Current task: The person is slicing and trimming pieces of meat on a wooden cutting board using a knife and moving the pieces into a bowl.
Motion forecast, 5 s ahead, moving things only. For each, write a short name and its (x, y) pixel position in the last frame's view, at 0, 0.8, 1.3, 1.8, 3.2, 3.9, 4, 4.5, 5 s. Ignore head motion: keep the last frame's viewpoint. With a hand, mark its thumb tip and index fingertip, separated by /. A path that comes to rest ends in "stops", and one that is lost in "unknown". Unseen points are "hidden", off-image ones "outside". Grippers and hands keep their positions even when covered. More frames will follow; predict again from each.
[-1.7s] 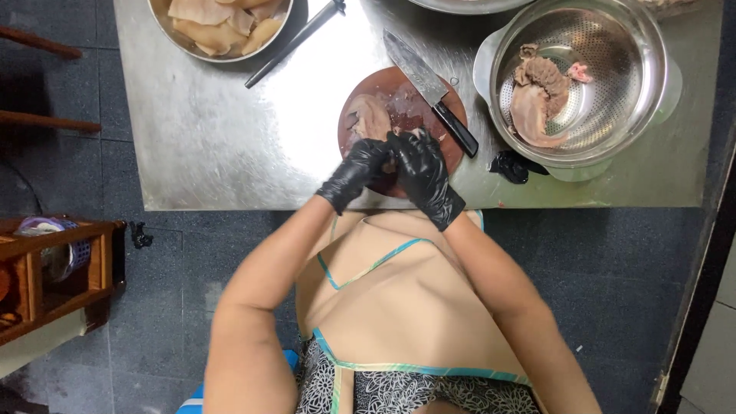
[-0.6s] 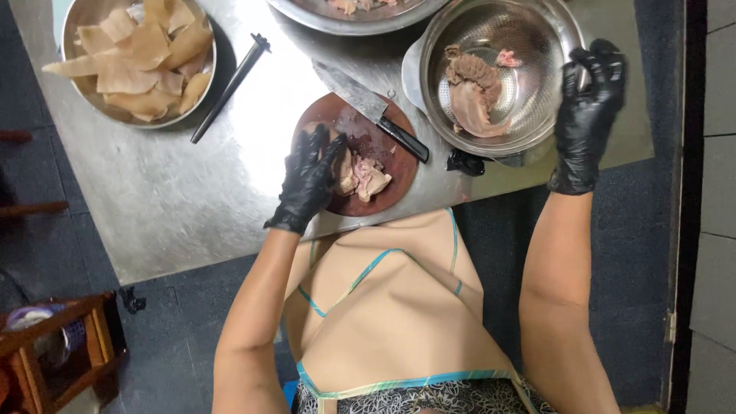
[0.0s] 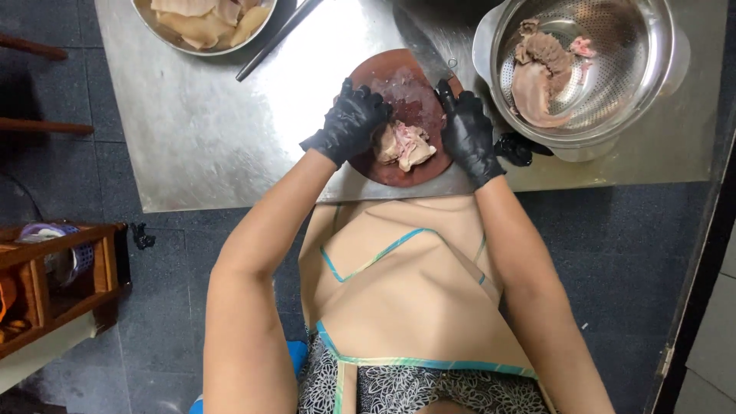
black-handled kitchen knife: (439, 71) (426, 167) (409, 144) (418, 131) (423, 109) (423, 109) (423, 109) (461, 98) (396, 152)
large tongue-shaped piece of meat: (389, 138) (397, 139) (395, 143) (385, 139) (386, 126) (387, 99) (379, 99) (368, 82) (384, 101)
left hand: (379, 127)/(388, 112) (377, 153)/(388, 135) (373, 151)/(382, 130) (365, 154)/(368, 143) (384, 143)/(376, 117) (365, 112)/(358, 89) (366, 116)/(349, 90) (382, 134)/(371, 116) (364, 152)/(358, 142)
right hand: (443, 104)/(450, 93) (436, 212)/(439, 194) (426, 187)/(434, 177) (436, 158)/(431, 136) (389, 151)/(389, 141) (378, 153)/(389, 114) (380, 157)/(389, 123) (449, 127)/(461, 105) (434, 187)/(418, 160)

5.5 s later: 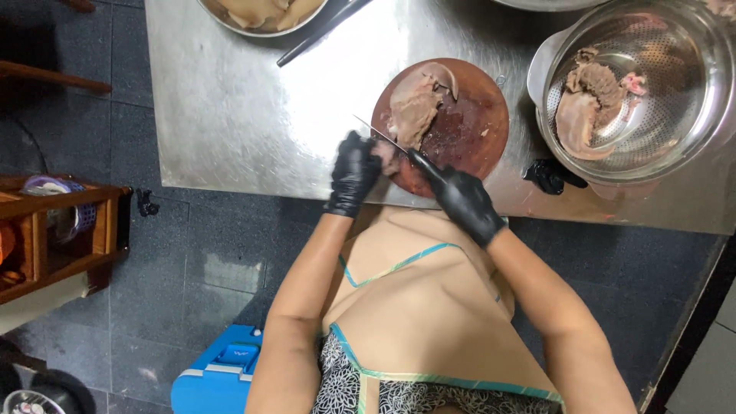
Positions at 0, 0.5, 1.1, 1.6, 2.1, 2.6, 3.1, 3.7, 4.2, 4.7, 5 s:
black-handled kitchen knife: (400, 148) (518, 140) (488, 144) (480, 136) (463, 161) (425, 136) (456, 147) (432, 171) (421, 152) (426, 170) (394, 128)
large tongue-shaped piece of meat: (415, 106) (415, 104) (468, 72) (562, 113) stops
small brownish meat piece: hidden hidden hidden (392, 157) (417, 125) (411, 142) (406, 139) stops
small pinkish meat chunk: hidden hidden hidden (407, 166) (438, 130) (427, 133) (457, 121) (474, 116) stops
left hand: (380, 157)/(381, 148) (429, 145)/(411, 118) (495, 73)/(470, 51) (402, 161)/(385, 145) (429, 126)/(415, 117) (418, 154)/(410, 133) (409, 143)/(400, 124) (407, 159)/(400, 141) (404, 153)/(393, 138) (406, 157)/(401, 136) (403, 158)/(401, 135)
right hand: (433, 184)/(422, 158) (500, 166)/(516, 139) (479, 173)/(486, 151) (475, 175)/(486, 147) (462, 192)/(461, 178) (434, 180)/(433, 151) (462, 191)/(464, 167) (445, 209)/(447, 190) (440, 194)/(437, 169) (440, 210)/(447, 201) (410, 169)/(419, 170)

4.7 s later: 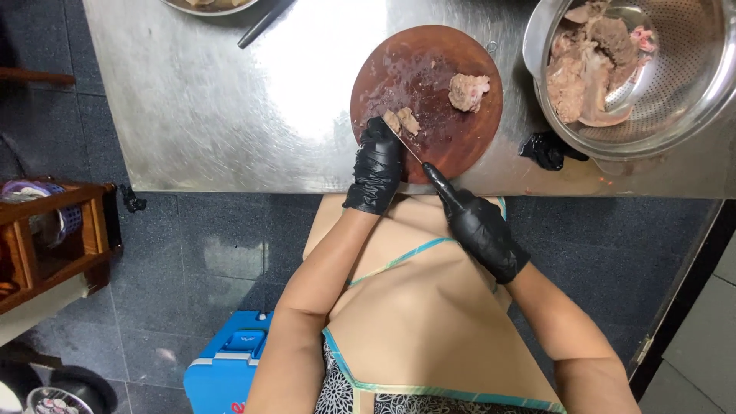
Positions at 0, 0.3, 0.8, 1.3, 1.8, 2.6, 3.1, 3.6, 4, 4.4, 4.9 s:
black-handled kitchen knife: (419, 160) (380, 115) (430, 159) (416, 164) (372, 115) (419, 169) (380, 125) (508, 139) (538, 161) (526, 158) (494, 142)
small brownish meat piece: (394, 122) (394, 120) (386, 135) (392, 126) (388, 124) (401, 121) (401, 119) (417, 117) (422, 88) outside hidden
small pinkish meat chunk: (467, 92) (467, 92) (467, 92) (467, 92) (467, 92) (467, 92) (467, 92) (467, 92) (467, 92) (467, 92) (447, 110)
left hand: (397, 141)/(390, 117) (393, 141)/(390, 116) (394, 150)/(374, 123) (387, 136)/(378, 129) (386, 140)/(381, 129) (389, 140)/(382, 146) (389, 142)/(385, 140) (441, 136)/(434, 98) (456, 76)/(452, 62) (440, 26)/(426, 9) (439, 117)/(431, 97)
right hand: (436, 201)/(443, 189) (401, 156)/(411, 157) (450, 203)/(444, 173) (438, 211)/(429, 180) (400, 161)/(393, 127) (438, 209)/(434, 178) (406, 170)/(400, 139) (501, 183)/(507, 163) (527, 189)/(520, 181) (517, 193)/(518, 179) (493, 187)/(498, 169)

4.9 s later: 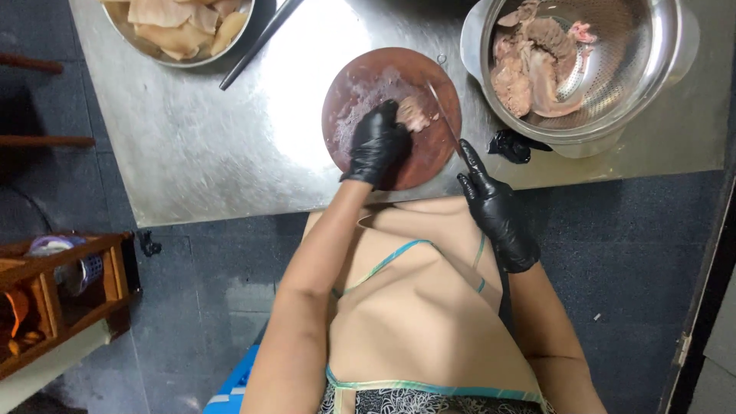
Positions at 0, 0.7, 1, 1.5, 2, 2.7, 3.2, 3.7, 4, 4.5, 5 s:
black-handled kitchen knife: (455, 136) (415, 144) (388, 109) (411, 158) (380, 116) (403, 156) (383, 130) (461, 146) (447, 146) (439, 153) (448, 157)
small pinkish meat chunk: (413, 114) (393, 117) (390, 118) (385, 121) (385, 122) (390, 126) (389, 126) (405, 118) (392, 117) (403, 112) (413, 117)
left hand: (409, 122)/(400, 106) (392, 128)/(388, 119) (394, 127)/(383, 115) (386, 127)/(377, 122) (386, 132)/(380, 121) (380, 132)/(377, 125) (377, 131)/(375, 122) (405, 138)/(410, 101) (405, 132)/(383, 92) (411, 134)/(412, 109) (411, 131)/(407, 113)
right hand: (461, 178)/(464, 161) (425, 178)/(434, 160) (404, 152)/(398, 128) (427, 193)/(434, 180) (397, 155)/(394, 136) (419, 193)/(417, 169) (402, 167)/(394, 139) (465, 187)/(467, 165) (455, 187)/(454, 171) (443, 192)/(444, 171) (454, 196)/(454, 176)

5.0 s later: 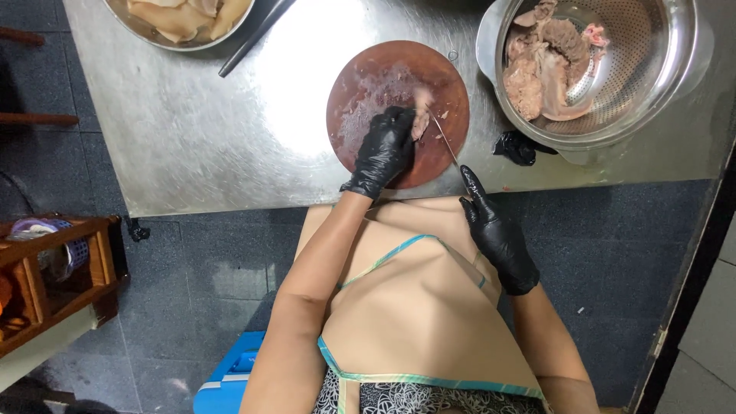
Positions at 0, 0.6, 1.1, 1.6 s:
black-handled kitchen knife: (455, 161) (467, 152) stops
small pinkish meat chunk: (420, 117) (416, 99) (420, 88) (410, 107)
left hand: (416, 131)/(413, 112) (425, 115)/(414, 83) (428, 112)/(415, 80) (406, 119)/(391, 91)
right hand: (460, 201)/(460, 180) (465, 189)/(470, 168) (464, 182)/(470, 164) (471, 190)/(477, 160)

